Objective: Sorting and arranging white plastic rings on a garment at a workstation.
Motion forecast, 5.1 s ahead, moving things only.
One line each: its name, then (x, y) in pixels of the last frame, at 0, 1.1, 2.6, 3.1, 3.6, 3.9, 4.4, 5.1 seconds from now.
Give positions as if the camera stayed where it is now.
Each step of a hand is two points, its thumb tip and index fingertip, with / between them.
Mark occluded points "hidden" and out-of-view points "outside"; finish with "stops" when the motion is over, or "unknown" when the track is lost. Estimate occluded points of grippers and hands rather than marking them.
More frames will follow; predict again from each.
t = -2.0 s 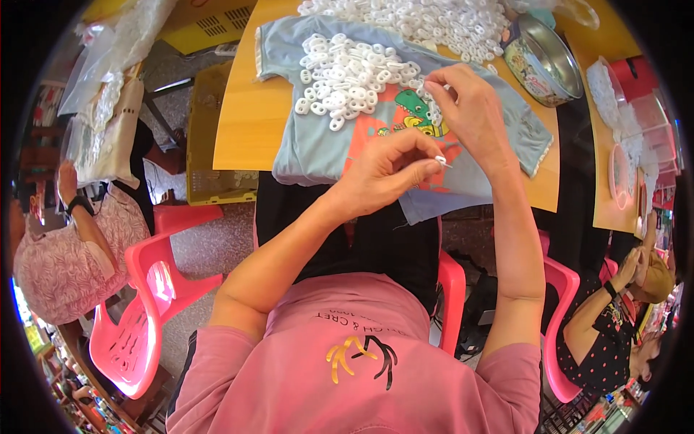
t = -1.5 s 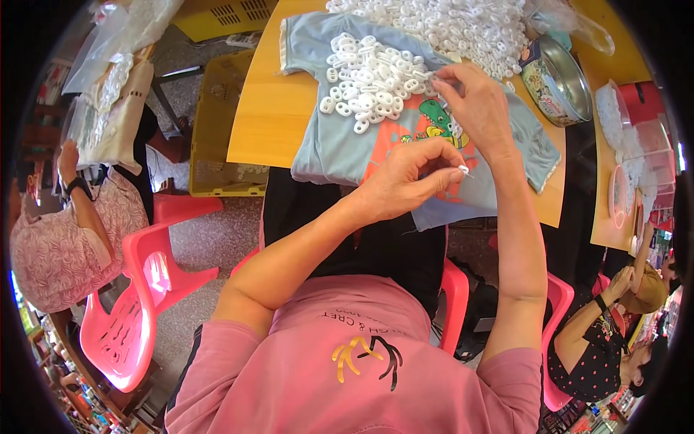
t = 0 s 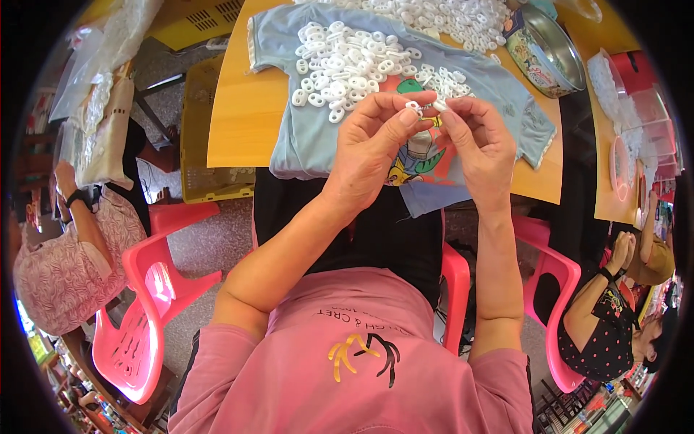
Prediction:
small white plastic insert: (414, 107) (438, 107) (442, 111) (448, 116) hidden hidden hidden hidden
white oval plastic ring: (439, 105) (460, 106) (454, 110) (456, 115) (414, 153) (265, 98) hidden hidden
left hand: (409, 111)/(415, 104) (436, 113)/(434, 111) (441, 116)/(438, 122) (446, 121)/(445, 116) (417, 167)/(447, 172) (282, 105)/(301, 75) (188, 102)/(179, 86) (419, 126)/(429, 116)
right hand: (449, 117)/(450, 102) (469, 115)/(465, 94) (462, 123)/(461, 101) (462, 126)/(463, 102) (425, 156)/(450, 82) (402, 181)/(411, 81) (506, 123)/(505, 115) (452, 116)/(454, 106)

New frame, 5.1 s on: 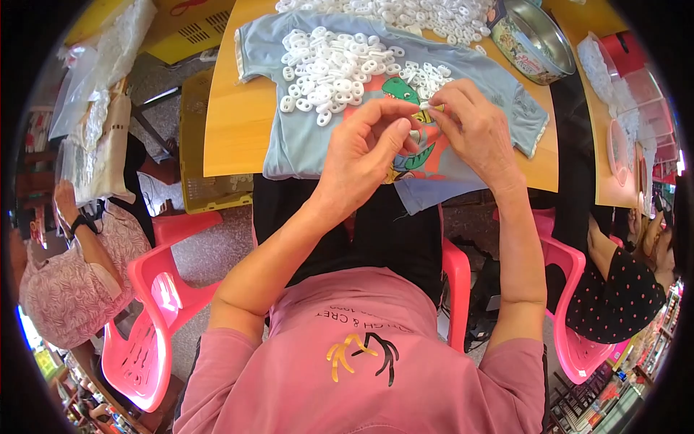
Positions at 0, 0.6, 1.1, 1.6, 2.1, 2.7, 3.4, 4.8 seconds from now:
small white plastic insert: (425, 105) (449, 132) (449, 141) (447, 132) (440, 117) stops
left hand: (406, 123)/(415, 113) (444, 132)/(443, 131) (445, 140)/(446, 140) (444, 130)/(443, 131) (438, 116)/(438, 117) (440, 119)/(438, 119) (443, 120)/(441, 120) (440, 117)/(438, 125)
right hand: (440, 111)/(441, 101) (456, 143)/(454, 134) (509, 119)/(510, 115) (495, 116)/(499, 115) (488, 117)/(482, 107) (462, 112)/(454, 114) (460, 112)/(453, 116) (454, 115)/(460, 113)

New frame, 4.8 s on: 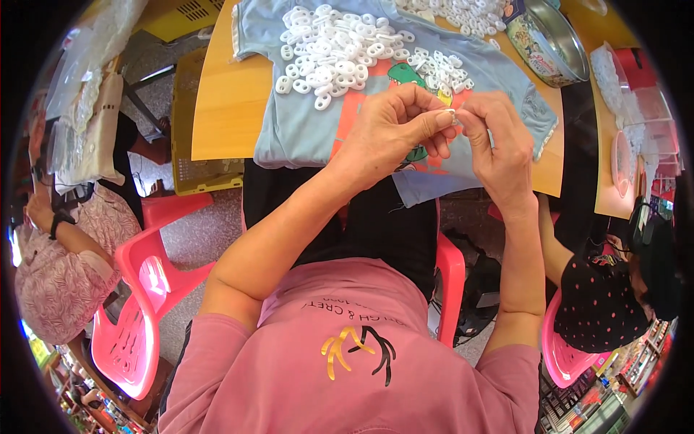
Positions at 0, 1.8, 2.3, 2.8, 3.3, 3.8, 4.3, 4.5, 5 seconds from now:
small white plastic insert: (451, 114) (447, 117) (437, 98) (437, 97) (439, 101) (441, 103) (443, 105) (443, 103) (441, 99)
white oval plastic ring: hidden hidden (443, 64) (458, 91) (453, 104) (460, 106) (463, 106) (461, 106) (448, 99)
left hand: (449, 111)/(446, 118) (444, 117)/(437, 118) (434, 101)/(432, 103) (432, 97)/(430, 98) (433, 98)/(433, 98) (440, 103)/(437, 101) (442, 108)/(438, 106) (443, 107)/(438, 107) (435, 101)/(434, 104)
right hand: (463, 109)/(470, 107) (408, 53)/(420, 47) (458, 70)/(444, 59) (469, 101)/(459, 83) (463, 110)/(454, 92) (469, 116)/(464, 92) (471, 115)/(465, 92) (470, 114)/(465, 92) (458, 108)/(456, 88)

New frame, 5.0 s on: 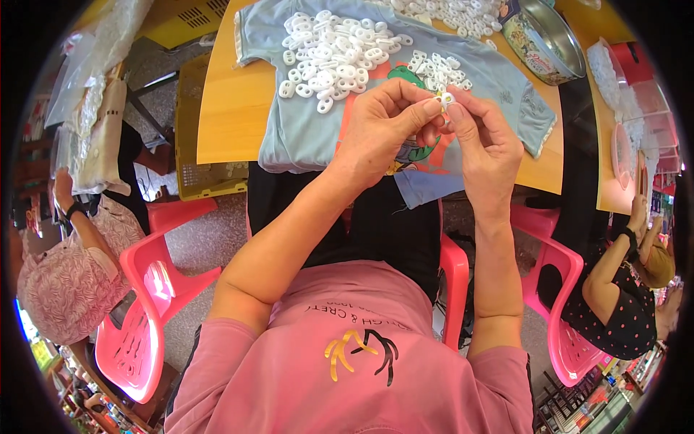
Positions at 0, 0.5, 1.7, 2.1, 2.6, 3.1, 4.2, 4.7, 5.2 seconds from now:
small white plastic insert: (439, 100) (463, 102) hidden hidden hidden hidden hidden hidden hidden
white oval plastic ring: (447, 100) (471, 103) hidden hidden hidden hidden hidden hidden hidden
small white plastic insert: hidden hidden hidden hidden hidden (468, 145) (455, 122) stops
left hand: (434, 102)/(433, 105) (454, 99)/(456, 104) (166, 101)/(168, 87) (161, 129)/(147, 126) (386, 122)/(397, 102) (456, 153)/(459, 140) (452, 119)/(450, 126) stops
right hand: (457, 108)/(454, 88) (484, 113)/(475, 85) (454, 109)/(448, 97) (446, 104)/(443, 93) (452, 119)/(451, 104) (477, 156)/(470, 146) (488, 118)/(490, 116) (499, 117)/(491, 106) (473, 117)/(464, 113)

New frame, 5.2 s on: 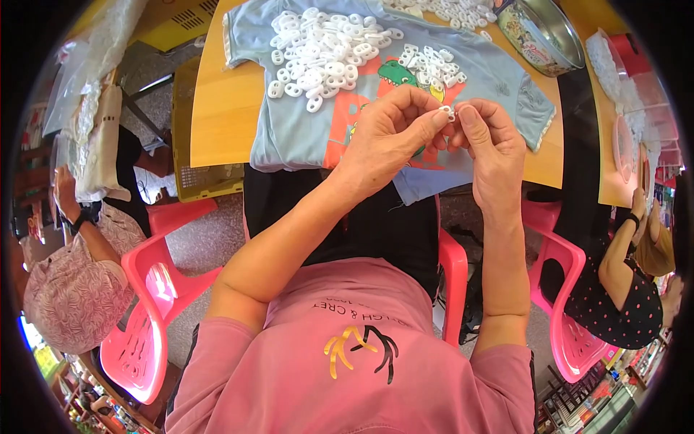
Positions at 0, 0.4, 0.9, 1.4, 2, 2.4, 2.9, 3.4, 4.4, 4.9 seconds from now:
small white plastic insert: (448, 113) (447, 113) (447, 112) (448, 116) (449, 117) (450, 122) (453, 125) (456, 131) (271, 150) (347, 113)
left hand: (445, 112)/(442, 117) (443, 115)/(444, 115) (447, 112)/(441, 117) (449, 118)/(444, 121) (448, 118)/(446, 121) (451, 123)/(444, 126) (451, 129)/(445, 127) (454, 132)/(448, 134) (263, 156)/(272, 151) (342, 118)/(350, 119)
right hand: (467, 111)/(458, 107) (462, 110)/(454, 109) (462, 109)/(459, 111) (463, 115)/(468, 110) (468, 115)/(474, 114) (458, 121)/(463, 121) (467, 129)/(472, 127) (466, 128)/(467, 138) (339, 101)/(319, 96) (389, 92)/(379, 81)

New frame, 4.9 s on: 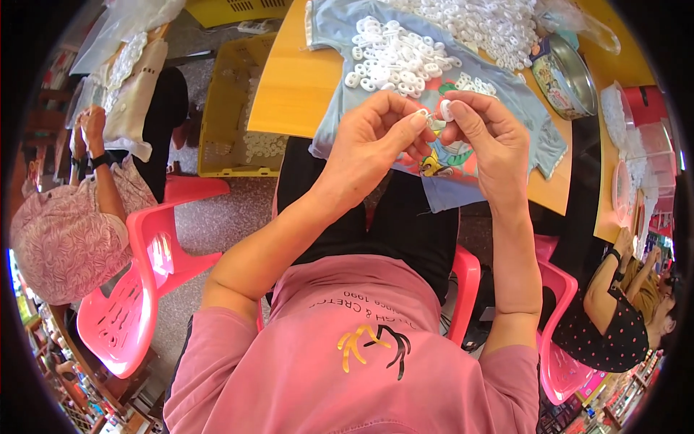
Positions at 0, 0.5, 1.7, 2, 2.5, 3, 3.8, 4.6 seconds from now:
small white plastic insert: (424, 114) (442, 118) (451, 119) (450, 117) hidden hidden hidden hidden
white oval plastic ring: (446, 110) (460, 117) (459, 119) (456, 119) (453, 136) (432, 144) hidden hidden
left hand: (422, 117)/(423, 120) (443, 118)/(441, 121) (453, 120)/(446, 126) (452, 122)/(447, 125) (457, 150)/(471, 131) (436, 153)/(459, 154) (218, 93)/(212, 76) (450, 124)/(457, 115)
right hand: (458, 107)/(449, 96) (473, 114)/(463, 103) (469, 123)/(465, 107) (461, 127)/(459, 111) (472, 136)/(476, 89) (451, 151)/(466, 93) (478, 100)/(479, 91) (479, 104)/(475, 93)

